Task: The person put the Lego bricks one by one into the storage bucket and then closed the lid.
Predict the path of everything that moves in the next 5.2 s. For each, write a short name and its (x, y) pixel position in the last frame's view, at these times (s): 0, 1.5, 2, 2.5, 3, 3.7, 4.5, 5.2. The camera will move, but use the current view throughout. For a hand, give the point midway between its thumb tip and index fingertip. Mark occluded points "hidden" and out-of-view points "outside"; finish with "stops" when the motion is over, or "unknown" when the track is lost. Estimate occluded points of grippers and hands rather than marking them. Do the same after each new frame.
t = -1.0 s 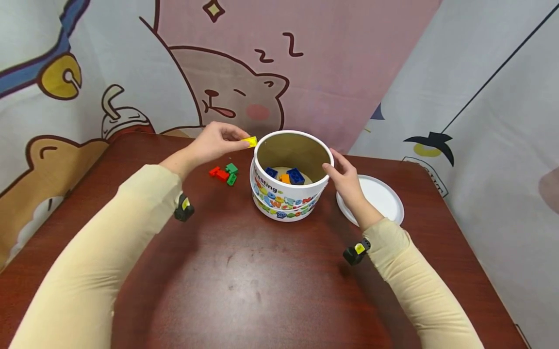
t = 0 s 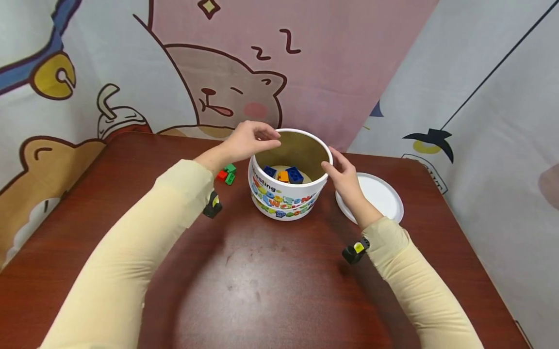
red Lego brick: hidden (209, 176) (209, 166) (214, 154) (233, 145) (274, 147) hidden hidden
left hand: (285, 142) (215, 177) (216, 165) (222, 153) (242, 146) (284, 148) (251, 145) (227, 179)

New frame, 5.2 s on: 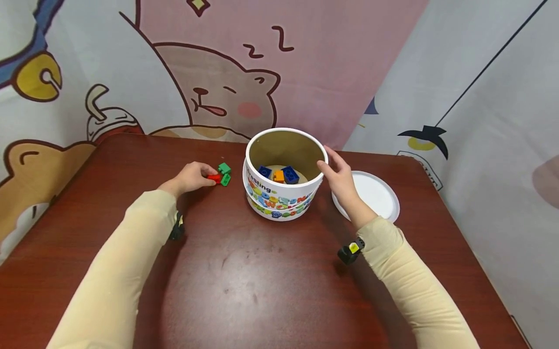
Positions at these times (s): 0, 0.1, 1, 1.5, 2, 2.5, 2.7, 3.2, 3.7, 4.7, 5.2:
red Lego brick: (215, 177) (215, 179) (210, 161) (222, 149) (251, 142) (279, 146) (283, 148) hidden hidden hidden hidden
green Lego brick: (225, 180) (225, 180) (225, 180) (225, 180) (225, 180) (225, 180) (225, 180) (225, 180) (225, 180) (225, 181) (219, 167)
left hand: (221, 180) (221, 181) (218, 162) (232, 150) (261, 144) (285, 148) (290, 150) (267, 143) (231, 164) (227, 181) (221, 168)

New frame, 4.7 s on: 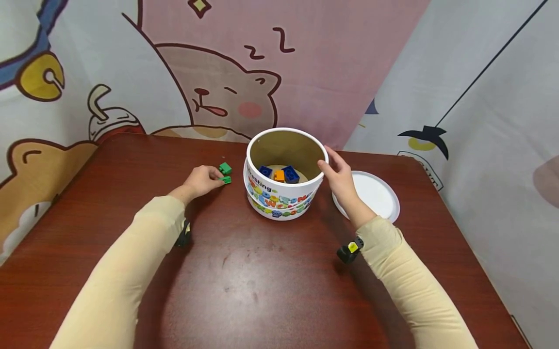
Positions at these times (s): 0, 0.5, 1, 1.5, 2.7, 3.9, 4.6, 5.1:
green Lego brick: (226, 180) (220, 167) (216, 152) (222, 140) (279, 173) hidden hidden hidden
green Lego brick: (225, 169) (225, 169) (225, 169) (225, 169) (225, 169) (225, 175) (222, 168) (218, 155)
left hand: (228, 181) (222, 168) (218, 152) (224, 139) (281, 139) (233, 176) (229, 170) (224, 157)

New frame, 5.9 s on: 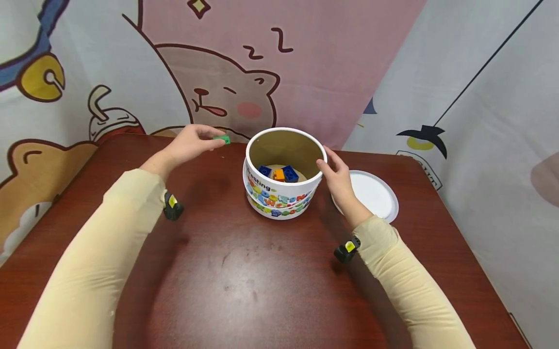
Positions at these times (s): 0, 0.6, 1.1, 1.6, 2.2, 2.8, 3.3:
green Lego brick: (223, 140) (254, 133) (274, 144) hidden hidden hidden hidden
left hand: (231, 139) (263, 134) (282, 143) (282, 143) (304, 156) (360, 192) (353, 198)
right hand: (327, 153) (327, 153) (327, 153) (326, 153) (348, 159) (377, 167) (402, 177)

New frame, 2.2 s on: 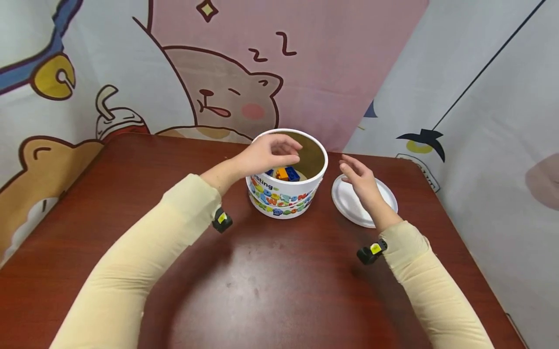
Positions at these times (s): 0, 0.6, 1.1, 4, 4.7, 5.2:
white bucket lid: (364, 201) (364, 201) (365, 200) (383, 167) (338, 133) (320, 99)
left hand: (306, 155) (361, 191) (353, 198) (351, 157) (299, 122) (273, 104)
right hand: (349, 160) (377, 168) (401, 178) (423, 157) (386, 131) (368, 116)

